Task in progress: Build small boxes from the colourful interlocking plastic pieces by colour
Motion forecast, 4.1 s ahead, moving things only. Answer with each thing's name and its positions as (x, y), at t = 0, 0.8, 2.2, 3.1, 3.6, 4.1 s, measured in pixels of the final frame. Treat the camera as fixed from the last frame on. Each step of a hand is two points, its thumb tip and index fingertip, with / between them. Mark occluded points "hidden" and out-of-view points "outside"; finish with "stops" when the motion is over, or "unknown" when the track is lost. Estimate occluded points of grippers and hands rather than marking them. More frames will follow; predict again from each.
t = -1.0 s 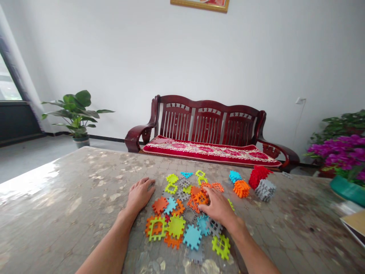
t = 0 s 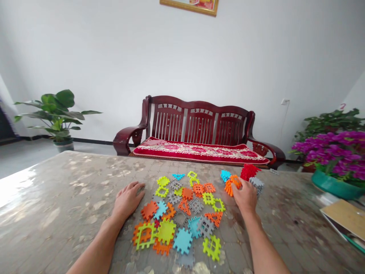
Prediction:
orange lattice piece: (169, 212) (169, 212) (233, 179) hidden hidden hidden
right hand: (235, 184)/(237, 179) (189, 201)/(183, 197) (232, 180)/(239, 172) (226, 185)/(246, 177) (228, 185)/(243, 179) (227, 187)/(244, 179)

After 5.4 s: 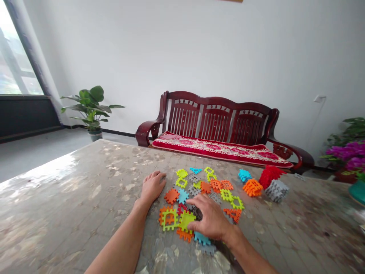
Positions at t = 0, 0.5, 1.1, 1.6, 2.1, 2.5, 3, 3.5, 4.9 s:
orange window piece: (185, 234) (185, 234) (189, 214) (218, 186) (219, 185) (248, 178) hidden hidden hidden
solid green square piece: (187, 221) (203, 197) (210, 192) stops
left hand: (163, 181)/(165, 176) (163, 181)/(165, 176) (163, 181)/(165, 176) (163, 181)/(165, 175) (163, 180)/(165, 175) (163, 180)/(165, 175) (163, 180)/(165, 175) (163, 180)/(164, 175) (157, 175)/(160, 171)
right hand: (189, 227)/(186, 204) (210, 197)/(203, 186) (191, 221)/(185, 210) (226, 188)/(223, 179) (222, 193)/(219, 183) (245, 180)/(247, 175) (254, 187)/(266, 180) (258, 193)/(264, 184) (172, 235)/(169, 207)

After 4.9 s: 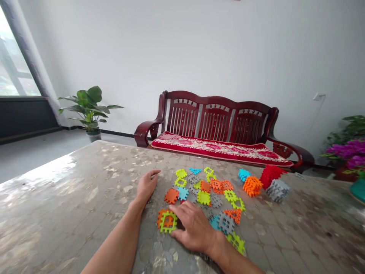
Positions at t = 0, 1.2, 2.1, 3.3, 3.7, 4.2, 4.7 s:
orange square piece: (165, 219) (195, 189) hidden hidden hidden hidden hidden
green square frame piece: (168, 221) (192, 200) (190, 204) stops
solid orange square piece: (172, 196) (172, 196) (172, 196) (164, 180) (164, 184) (164, 188) (164, 188)
solid blue square piece: (182, 193) (182, 193) (182, 193) (173, 184) (177, 184) stops
left hand: (156, 176)/(159, 172) (158, 176)/(160, 173) (160, 177)/(162, 174) (170, 182)/(169, 179) (168, 174)/(168, 173) (166, 178)/(168, 173) (165, 177)/(167, 173)
right hand: (171, 239)/(168, 209) (197, 196)/(196, 180) (242, 179)/(240, 172) (223, 187)/(219, 178) (210, 199)/(203, 196) (229, 185)/(226, 179) (226, 184)/(222, 178)

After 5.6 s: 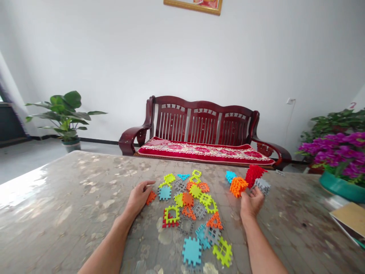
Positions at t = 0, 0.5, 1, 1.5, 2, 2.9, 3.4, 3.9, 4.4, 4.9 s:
stack of orange pieces: (238, 187) (238, 186) (238, 186) (239, 186) (239, 186) (239, 186) (239, 186) (244, 194) (268, 204) (274, 202)

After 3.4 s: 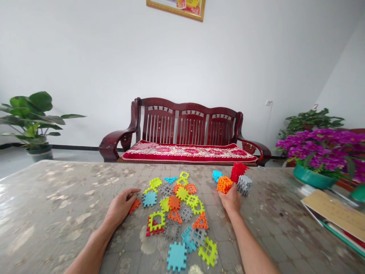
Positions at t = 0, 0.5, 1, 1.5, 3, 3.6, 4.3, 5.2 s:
stack of orange pieces: (225, 185) (229, 191) (250, 199) (255, 197) stops
green square frame piece: (157, 221) (157, 221) (157, 221) (157, 221) (140, 212) (140, 212) hidden (129, 201)
solid orange square piece: (135, 206) (135, 206) (135, 206) (135, 206) (129, 209) (118, 190) stops
solid blue square piece: (177, 256) (177, 256) (177, 256) (177, 256) (154, 252) (152, 260) (136, 229) (136, 229)
green window piece: (208, 252) (208, 252) (208, 252) (208, 252) (157, 242) (146, 240) stops
left hand: (136, 195)/(139, 192) (136, 195)/(139, 191) (136, 196)/(140, 191) (136, 196)/(139, 192) (134, 192)/(138, 187) (168, 269)/(175, 208) (140, 195)/(141, 186) (120, 196)/(124, 192)
right hand: (221, 190)/(231, 185) (226, 197)/(234, 192) (245, 204)/(254, 200) (251, 201)/(260, 199) (169, 214)/(172, 199) (182, 184)/(181, 179) (200, 195)/(198, 190) (196, 194)/(193, 191)

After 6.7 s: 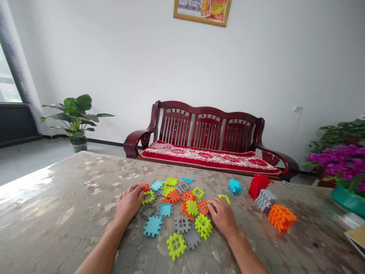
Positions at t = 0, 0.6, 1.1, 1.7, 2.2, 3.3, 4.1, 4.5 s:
green arch frame piece: (198, 193) (203, 196) (211, 195) (206, 196) (207, 196) (223, 197) stops
right hand: (210, 204)/(206, 205) (212, 203)/(202, 196) (216, 201)/(210, 194) (215, 198)/(211, 189) (207, 199)/(208, 190) (222, 200)/(230, 190) (199, 212)/(194, 196) (197, 214)/(192, 196)

